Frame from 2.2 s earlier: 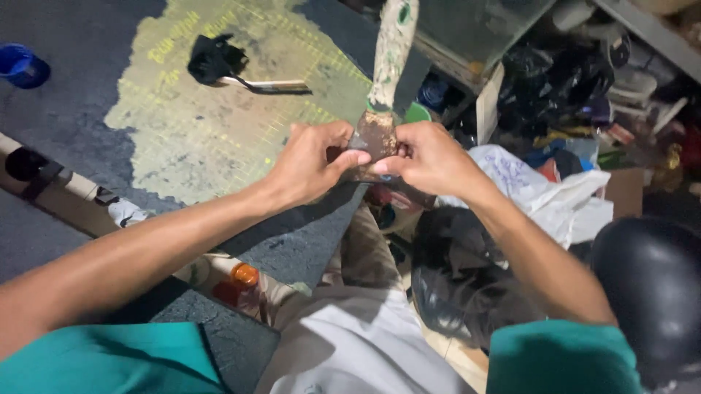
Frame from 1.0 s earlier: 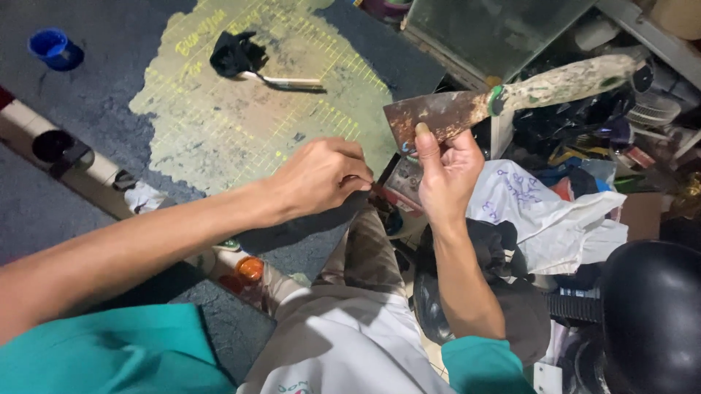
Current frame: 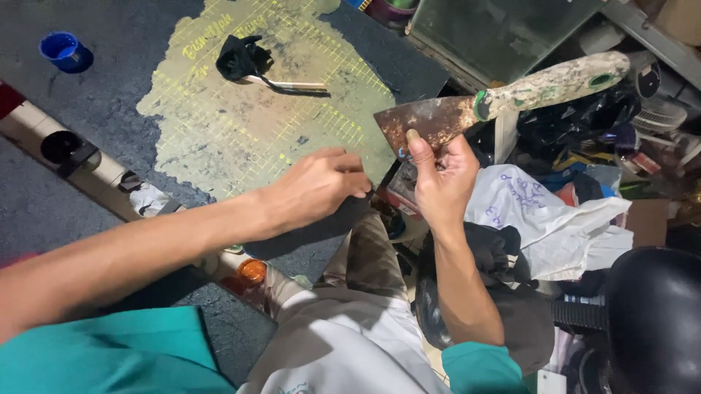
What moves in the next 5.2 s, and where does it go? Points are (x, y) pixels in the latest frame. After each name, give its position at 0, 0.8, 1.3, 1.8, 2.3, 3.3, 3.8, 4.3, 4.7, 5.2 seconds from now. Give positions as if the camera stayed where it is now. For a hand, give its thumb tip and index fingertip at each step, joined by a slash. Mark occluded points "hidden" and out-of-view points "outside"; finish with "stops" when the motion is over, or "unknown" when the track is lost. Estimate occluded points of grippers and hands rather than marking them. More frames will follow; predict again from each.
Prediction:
rusty putty knife with white and green handle: (491, 103) (469, 160) (359, 95) (358, 99) (358, 99) (372, 94) (387, 105) (390, 102) (400, 108) (400, 103)
left hand: (363, 191)/(354, 191) (327, 158)/(343, 148) (353, 148)/(346, 134) (352, 156)/(345, 129) (355, 161)/(348, 131) (357, 150)/(348, 137) (369, 161)/(360, 150) (370, 153)/(363, 142) (372, 160)/(368, 148) (372, 156)/(376, 138)
right hand: (421, 140)/(426, 143) (394, 179)/(397, 176) (358, 151)/(361, 127) (356, 156)/(370, 136) (363, 155)/(369, 138) (368, 148)/(375, 137) (381, 162)/(389, 155) (381, 158)/(390, 147) (388, 166)/(397, 154) (385, 161)/(400, 144)

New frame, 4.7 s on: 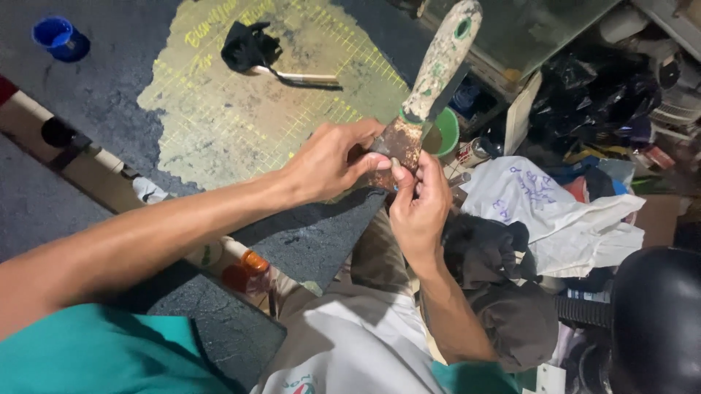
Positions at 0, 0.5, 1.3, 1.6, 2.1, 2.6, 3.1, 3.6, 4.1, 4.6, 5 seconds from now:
rusty putty knife with white and green handle: (417, 106) (417, 101) (414, 98) (417, 106) (415, 101) (414, 107) (413, 98) (421, 109) (418, 100) (426, 113) (404, 102)
left hand: (387, 162)/(382, 149) (386, 157)/(391, 138) (385, 152)/(387, 131) (381, 158)/(388, 139) (388, 159)/(386, 136) (387, 161)/(390, 143) (386, 156)/(383, 132) (385, 163)/(384, 144) (388, 155)/(387, 137) (388, 163)/(390, 147) (377, 157)/(370, 142)

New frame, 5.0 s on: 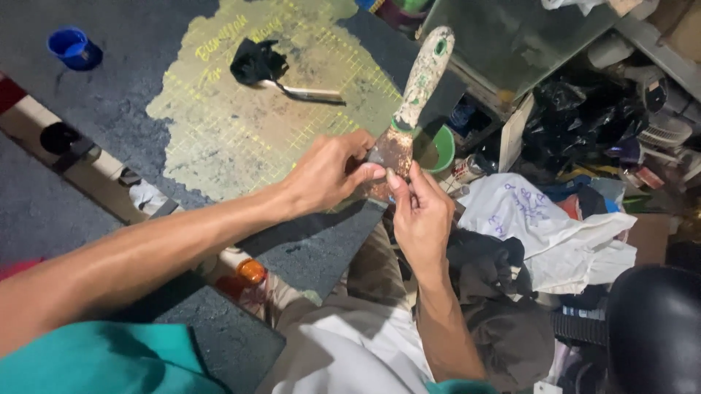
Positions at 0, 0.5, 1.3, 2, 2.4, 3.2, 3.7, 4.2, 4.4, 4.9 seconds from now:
rusty putty knife with white and green handle: (406, 117) (410, 114) (384, 110) (373, 119) (367, 108) (375, 123) (369, 116) (379, 130) (380, 117) (371, 118)
left hand: (380, 169)/(373, 155) (383, 167)/(375, 154) (364, 167)/(356, 155) (364, 172)/(346, 169) (361, 166)/(347, 161) (367, 176)/(349, 174) (361, 173)/(345, 172) (373, 187)/(352, 185) (370, 177)/(352, 175) (363, 175)/(345, 173)
right hand: (396, 176)/(406, 161) (398, 172)/(407, 159) (379, 173)/(399, 156) (376, 174)/(377, 170) (372, 164)/(374, 167) (373, 174)/(380, 184) (371, 170)/(378, 183) (376, 179)/(381, 189) (378, 169)/(382, 182) (374, 173)/(375, 176)

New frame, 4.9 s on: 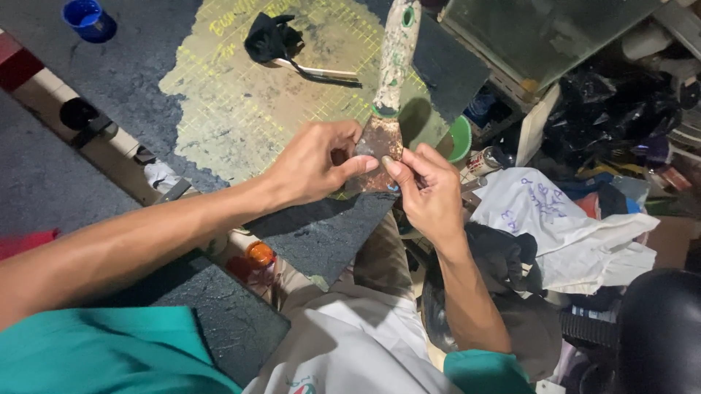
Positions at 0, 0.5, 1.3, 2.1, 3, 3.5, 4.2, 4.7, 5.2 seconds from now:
rusty putty knife with white and green handle: (387, 101) (402, 137) (391, 106) (396, 98) (408, 140) (395, 100) (411, 156) (353, 35) (338, 32)
left hand: (375, 161)/(357, 158) (381, 181)/(364, 177) (379, 167)/(357, 168) (376, 157)/(359, 155) (387, 178)/(370, 180) (378, 156)/(360, 161) (380, 191)/(370, 189) (350, 97)/(344, 109) (345, 83)/(327, 100)
right hand: (386, 159)/(387, 163) (389, 173)/(395, 183) (392, 164)/(390, 169) (400, 156)/(396, 154) (396, 178)/(402, 190) (393, 158)/(399, 175) (400, 183)/(405, 193) (419, 188)/(415, 166) (385, 191)/(385, 191)

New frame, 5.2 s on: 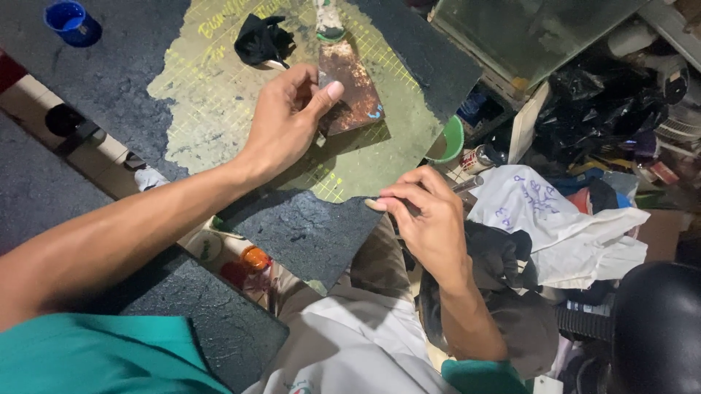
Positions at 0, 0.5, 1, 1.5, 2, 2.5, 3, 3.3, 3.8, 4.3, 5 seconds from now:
rusty putty knife with white and green handle: (330, 33) (295, 17) (294, 44) (286, 40) stops
left hand: (338, 85)/(320, 102) (315, 52)/(313, 65) (326, 65)/(283, 76) (346, 127)/(344, 124) (363, 199)/(373, 197) (346, 144)/(357, 140) (338, 124)/(358, 118) (346, 151)/(368, 146) (335, 100)/(352, 93) (330, 101)/(339, 99) (336, 116)/(340, 111)
right hand: (381, 193)/(381, 193) (394, 190)/(385, 201) (399, 192)/(386, 191) (372, 190)/(375, 199) (383, 202)/(377, 203) (382, 193)/(365, 180) (371, 230)/(375, 213) (366, 262)/(369, 250) (325, 260)/(341, 172) (323, 257)/(341, 186) (375, 79)/(444, 20)

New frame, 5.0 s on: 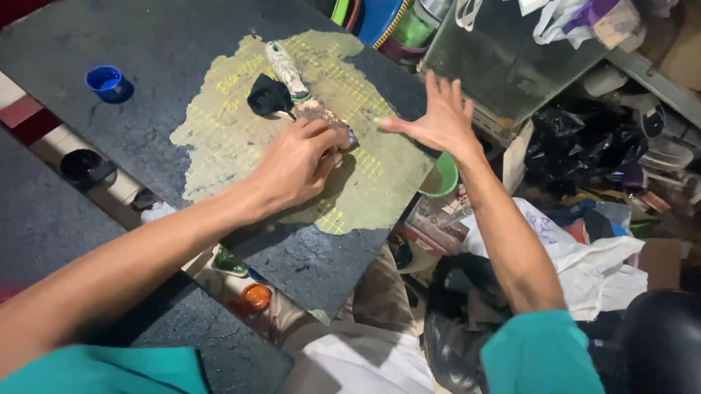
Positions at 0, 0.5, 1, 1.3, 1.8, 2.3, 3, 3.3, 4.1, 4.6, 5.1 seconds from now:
left hand: (337, 157)/(340, 153) (316, 114)/(318, 133) (388, 71)/(395, 50) (397, 65)/(403, 54) (393, 73)/(402, 61) (392, 63)/(401, 63) (390, 54)/(398, 64) (388, 50)/(399, 59) (388, 50)/(399, 59) (385, 38)/(396, 49) outside
right hand: (370, 125)/(429, 75) (394, 110)/(425, 79) (404, 100)/(429, 80) (386, 107)/(438, 74) (391, 101)/(426, 82) (424, 56)/(429, 76) (385, 94)/(415, 78) (414, 67)/(420, 81) (380, 85)/(415, 74) (376, 86)/(402, 99) (379, 75)/(396, 94)

